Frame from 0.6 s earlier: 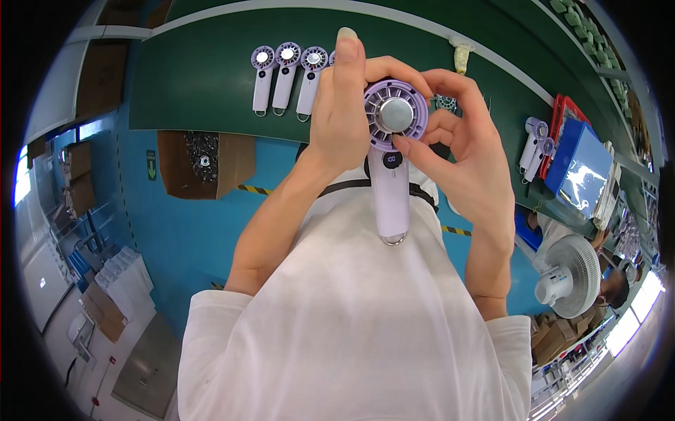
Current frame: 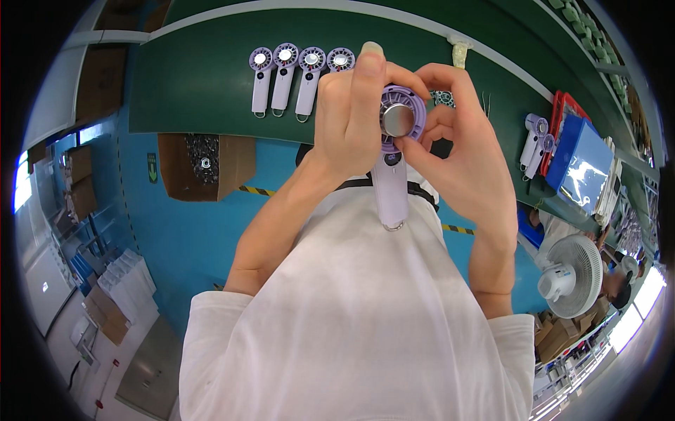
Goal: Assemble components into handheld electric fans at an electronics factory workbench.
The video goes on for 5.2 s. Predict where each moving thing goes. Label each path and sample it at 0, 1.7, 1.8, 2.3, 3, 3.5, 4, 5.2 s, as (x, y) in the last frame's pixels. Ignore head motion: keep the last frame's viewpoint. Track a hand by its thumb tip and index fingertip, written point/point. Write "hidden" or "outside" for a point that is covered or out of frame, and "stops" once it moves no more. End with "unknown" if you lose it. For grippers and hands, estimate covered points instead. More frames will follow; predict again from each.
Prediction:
lavender handheld fan: (392, 154) (388, 156) (389, 155) (388, 153) (397, 160) (395, 155) (379, 147) (403, 130)
left hand: (358, 51)/(414, 99) (346, 53)/(407, 99) (348, 51)/(408, 98) (347, 47)/(408, 97) (360, 60)/(414, 103) (360, 54)/(412, 97) (321, 39)/(397, 82) (399, 109)/(400, 76)
right hand: (406, 142)/(417, 82) (399, 150)/(409, 83) (400, 147)/(408, 81) (398, 146)/(408, 79) (408, 153)/(414, 91) (405, 143)/(413, 85) (368, 170)/(360, 156) (384, 144)/(383, 138)

